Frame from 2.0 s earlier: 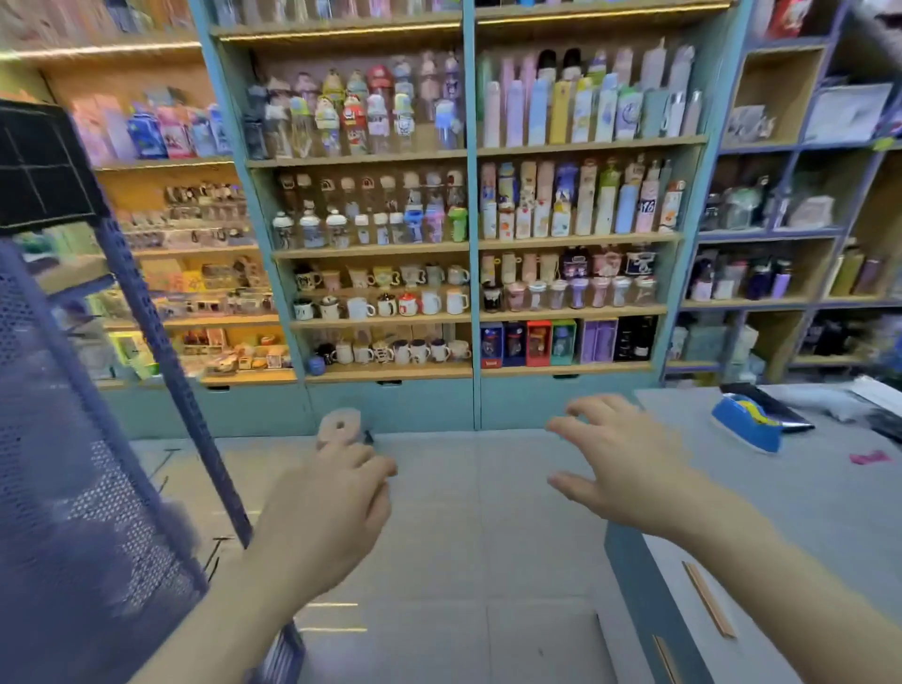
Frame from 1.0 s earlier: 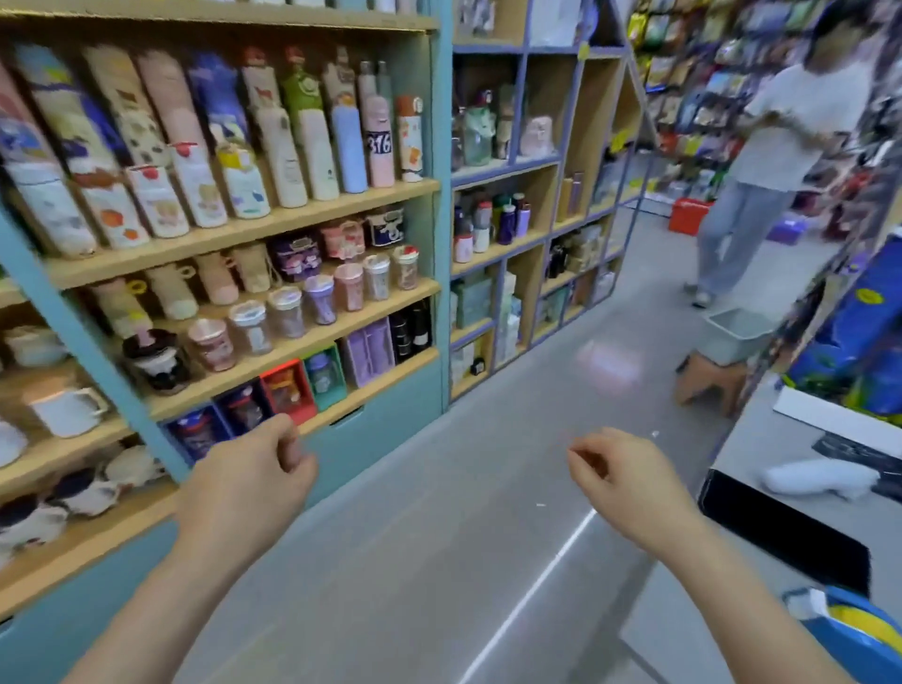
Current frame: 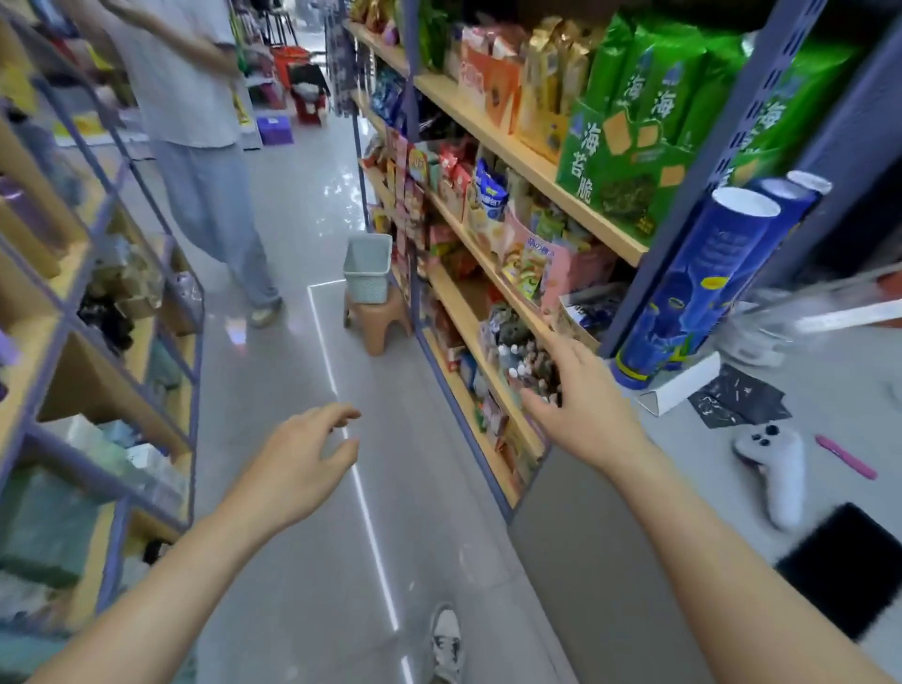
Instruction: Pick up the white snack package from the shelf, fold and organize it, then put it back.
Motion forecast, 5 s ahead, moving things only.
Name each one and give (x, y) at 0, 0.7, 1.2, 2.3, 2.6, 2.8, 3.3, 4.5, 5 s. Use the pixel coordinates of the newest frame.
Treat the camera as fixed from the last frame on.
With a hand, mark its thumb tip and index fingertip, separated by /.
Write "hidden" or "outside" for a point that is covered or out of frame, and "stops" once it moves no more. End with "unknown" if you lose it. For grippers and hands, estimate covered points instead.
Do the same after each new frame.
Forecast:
white and orange cake packet: hidden hidden hidden (486, 37) (482, 44) (485, 47) (490, 27) outside outside
left hand: (356, 441)/(359, 416) (409, 141)/(414, 123) (429, 90)/(441, 59) (493, 23)/(474, 21) (473, 34)/(478, 33) (477, 32)/(483, 35) (475, 19)/(480, 27) (470, 27)/outside outside
right hand: (521, 387)/(536, 328) (482, 96)/(537, 89) (450, 61)/(505, 34) (490, 20)/outside (483, 25)/(498, 25) (488, 29)/(501, 27) (508, 7)/(504, 0) outside outside

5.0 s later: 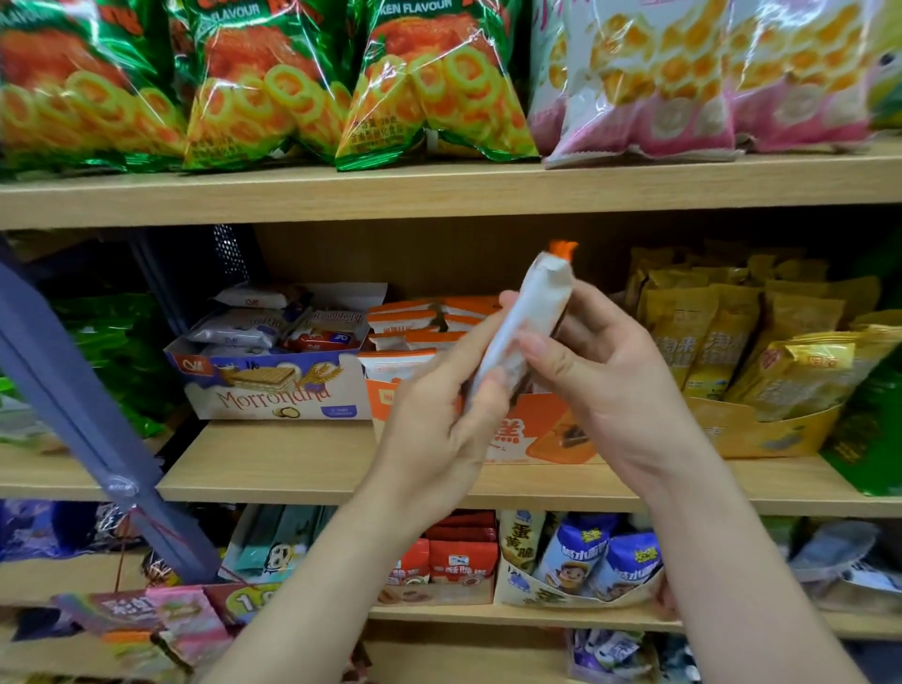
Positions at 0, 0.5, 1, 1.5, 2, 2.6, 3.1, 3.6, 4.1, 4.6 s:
white and orange cake packet: (524, 322) (517, 390) (528, 456) (505, 458) (507, 481) (466, 450) (495, 439) (488, 465) (500, 475) (466, 516)
left hand: (510, 363)/(526, 305) (473, 341)/(500, 344) (488, 400)/(496, 390) (498, 414)/(502, 395) (455, 416)/(482, 386) (365, 405)/(393, 400) (498, 494)/(466, 399) (524, 501)/(526, 399) (468, 455)/(459, 436) (436, 487)/(440, 469)
right hand: (515, 344)/(523, 281) (461, 418)/(501, 322) (502, 416)/(503, 371) (497, 450)/(497, 377) (526, 485)/(487, 421) (597, 424)/(580, 395) (549, 412)/(564, 372) (509, 450)/(520, 393) (500, 484)/(502, 435) (471, 513)/(457, 472)

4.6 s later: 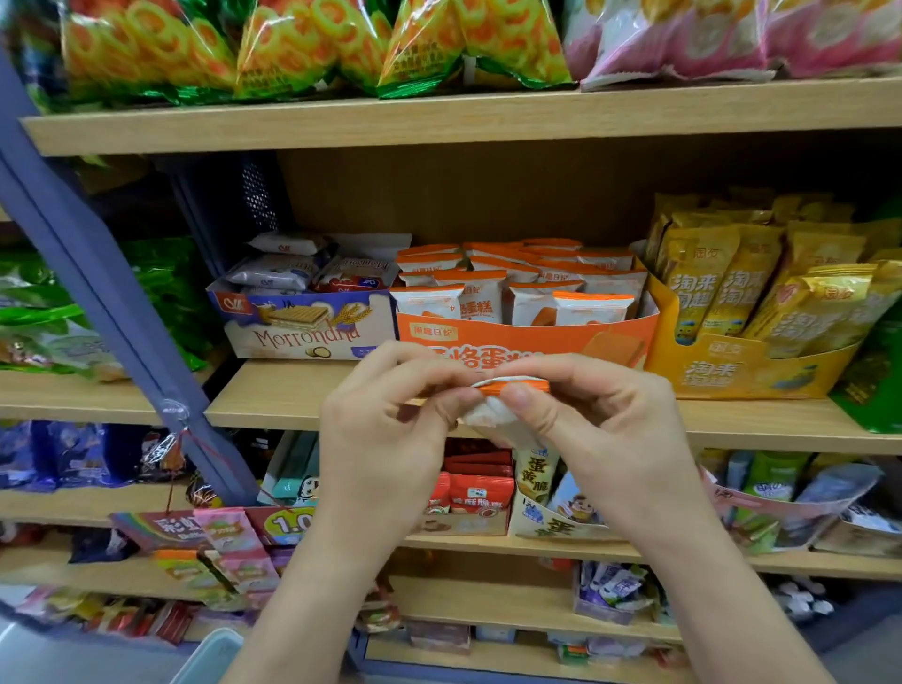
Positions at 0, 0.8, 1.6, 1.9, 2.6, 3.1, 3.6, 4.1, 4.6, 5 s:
white and orange cake packet: (500, 406) (345, 463) (542, 354) (568, 284) (443, 280) (415, 305) (415, 299) (415, 291) stops
white and orange cake packet: hidden hidden hidden (443, 300) (415, 257) (341, 245) (384, 309) (411, 338) (434, 347) (425, 352)
left hand: (473, 384)/(477, 368) (256, 450)/(304, 403) (465, 359)/(483, 321) (429, 281)/(430, 259) (381, 237)/(390, 211) (274, 242)/(267, 235) (321, 300)/(312, 293) (359, 313)/(374, 310) (378, 344)/(391, 329) (409, 360)/(419, 299)
right hand: (508, 394)/(495, 362) (386, 480)/(383, 432) (544, 393)/(564, 296) (592, 297)/(617, 273) (463, 254)/(439, 211) (413, 303)/(424, 306) (415, 307)/(418, 273) (452, 304)/(463, 296) (481, 312)/(479, 294) (445, 313)/(437, 294)

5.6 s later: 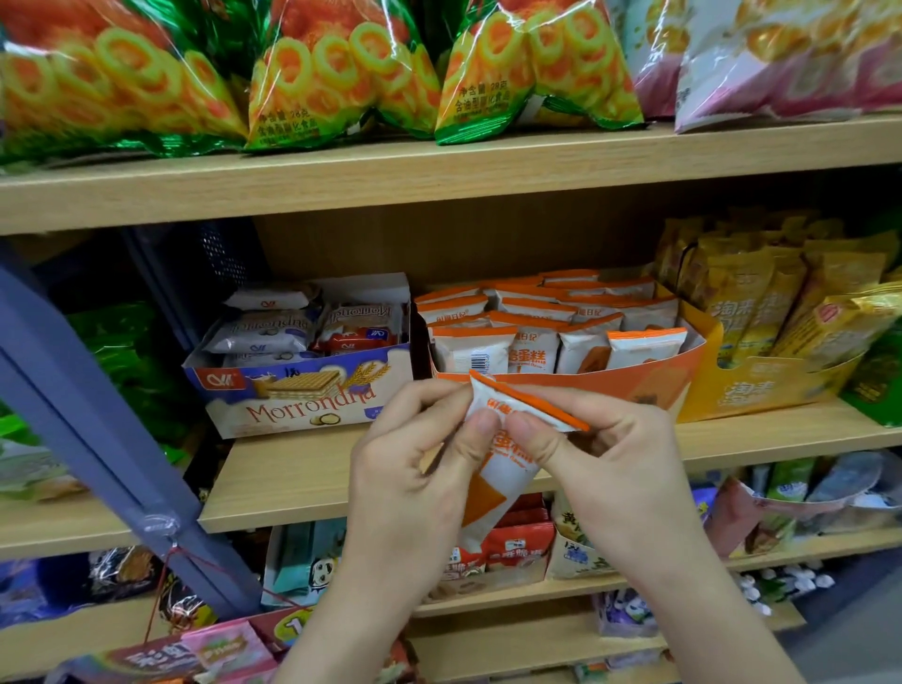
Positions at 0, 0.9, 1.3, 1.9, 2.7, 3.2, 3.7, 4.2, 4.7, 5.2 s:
white and orange cake packet: (500, 458) (476, 457) (493, 438) (470, 424) (505, 437) (499, 467) (530, 527) (553, 510) (542, 434) (576, 312)
left hand: (496, 413)/(508, 391) (439, 396)/(462, 390) (427, 382)/(443, 361) (392, 379)/(411, 373) (489, 422)/(510, 369) (493, 414)/(524, 349) (523, 445)/(541, 413) (540, 414)/(535, 395) (545, 461)/(581, 377) (484, 352)/(458, 348)
right hand: (511, 423)/(504, 385) (464, 481)/(458, 405) (471, 473)/(465, 402) (502, 470)/(490, 382) (523, 414)/(499, 384) (535, 480)/(517, 373) (556, 405)/(518, 410) (578, 400)/(533, 376) (565, 401)/(557, 346) (634, 269)/(655, 224)

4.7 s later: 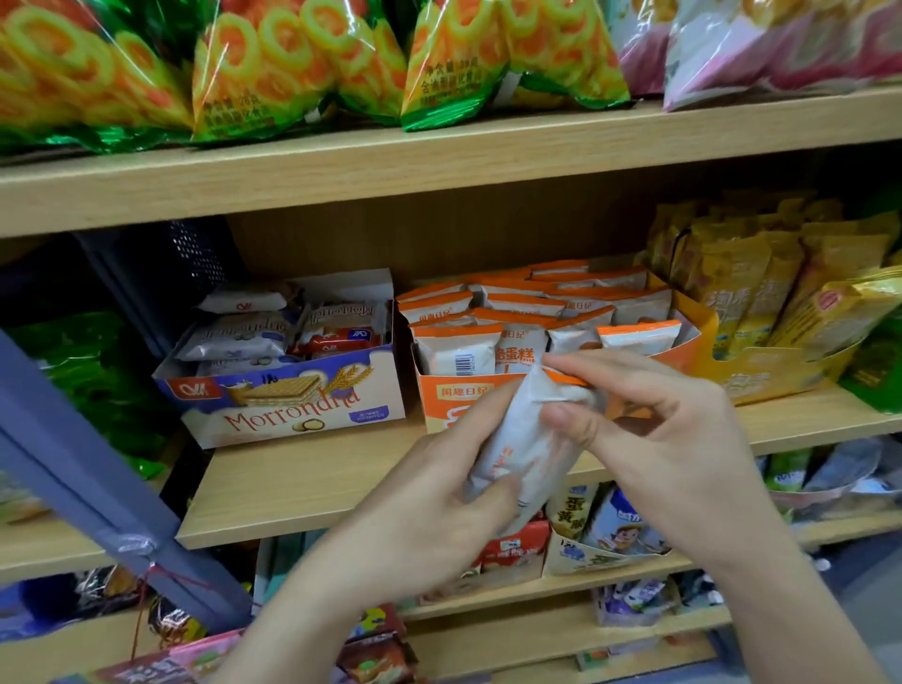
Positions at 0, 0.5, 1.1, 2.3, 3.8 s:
white and orange cake packet: (528, 444) (561, 313) (491, 326) (472, 370) (461, 358)
left hand: (532, 472)/(568, 381) (469, 352)/(442, 349) (431, 334)/(435, 301) (474, 362)/(488, 326) (438, 335)/(457, 303)
right hand: (550, 411)/(541, 350) (623, 265)/(644, 215) (531, 286)/(536, 253) (528, 312)/(512, 287) (688, 327)/(692, 331)

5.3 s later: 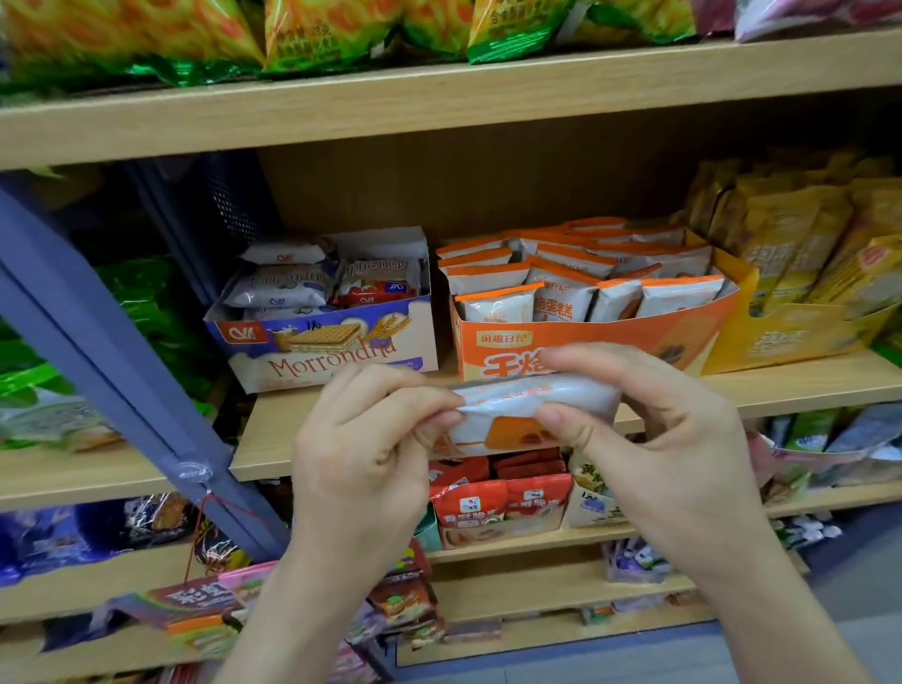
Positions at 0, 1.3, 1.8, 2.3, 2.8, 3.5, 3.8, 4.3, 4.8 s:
white and orange cake packet: (524, 412) (497, 405) (479, 427) (492, 403) (500, 397) (500, 404) (519, 427) (516, 461) (660, 540)
left hand: (433, 392)/(442, 396) (490, 406)/(486, 344) (447, 383)/(462, 359) (446, 369)/(450, 361) (500, 387)/(488, 357) (410, 367)/(444, 378) (465, 419)/(469, 388) (460, 445)/(468, 426) (643, 520)/(651, 471)
right hand: (536, 408)/(538, 349) (540, 401)/(538, 367) (492, 429)/(486, 367) (502, 416)/(501, 350) (504, 407)/(507, 364) (524, 426)/(527, 375) (531, 437)/(539, 398) (595, 436)/(591, 413) (703, 515)/(710, 513)

